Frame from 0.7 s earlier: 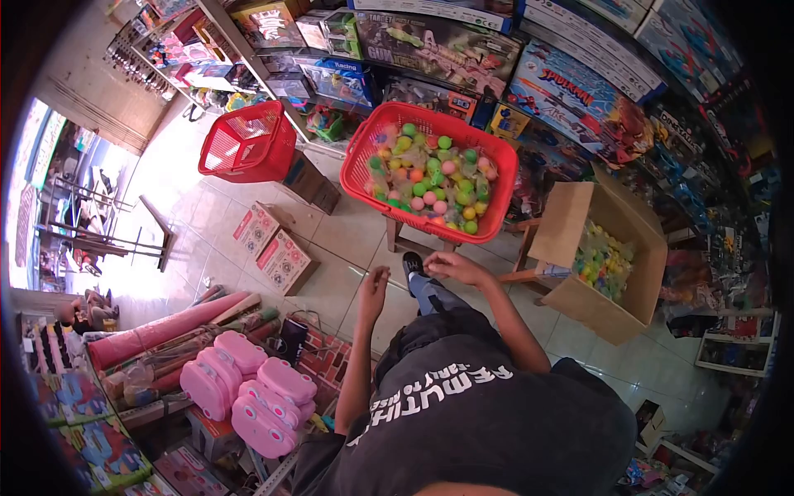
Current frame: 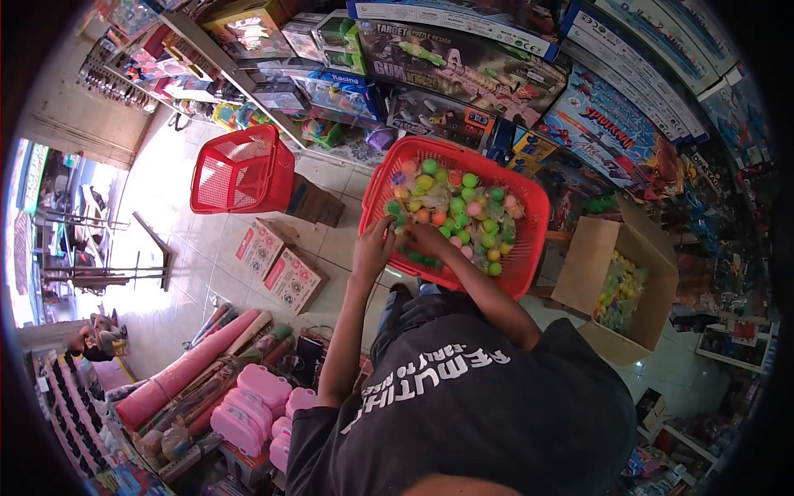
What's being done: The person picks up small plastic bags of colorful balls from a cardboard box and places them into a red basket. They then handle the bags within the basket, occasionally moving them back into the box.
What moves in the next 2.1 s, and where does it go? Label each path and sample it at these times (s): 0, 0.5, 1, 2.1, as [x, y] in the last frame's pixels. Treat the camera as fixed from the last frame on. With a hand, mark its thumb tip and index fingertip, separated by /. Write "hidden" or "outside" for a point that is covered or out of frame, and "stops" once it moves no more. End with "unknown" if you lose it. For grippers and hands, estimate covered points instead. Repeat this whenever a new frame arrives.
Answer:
small clear plastic bag of colorful balls: [398, 216] [400, 223] [358, 208] [368, 210]
left hand: [393, 230]/[393, 220] [395, 241]/[396, 211] [367, 210]/[374, 202] [370, 213]/[380, 207]
right hand: [404, 243]/[407, 233] [407, 226]/[404, 224] [400, 202]/[397, 188] [440, 221]/[442, 211]

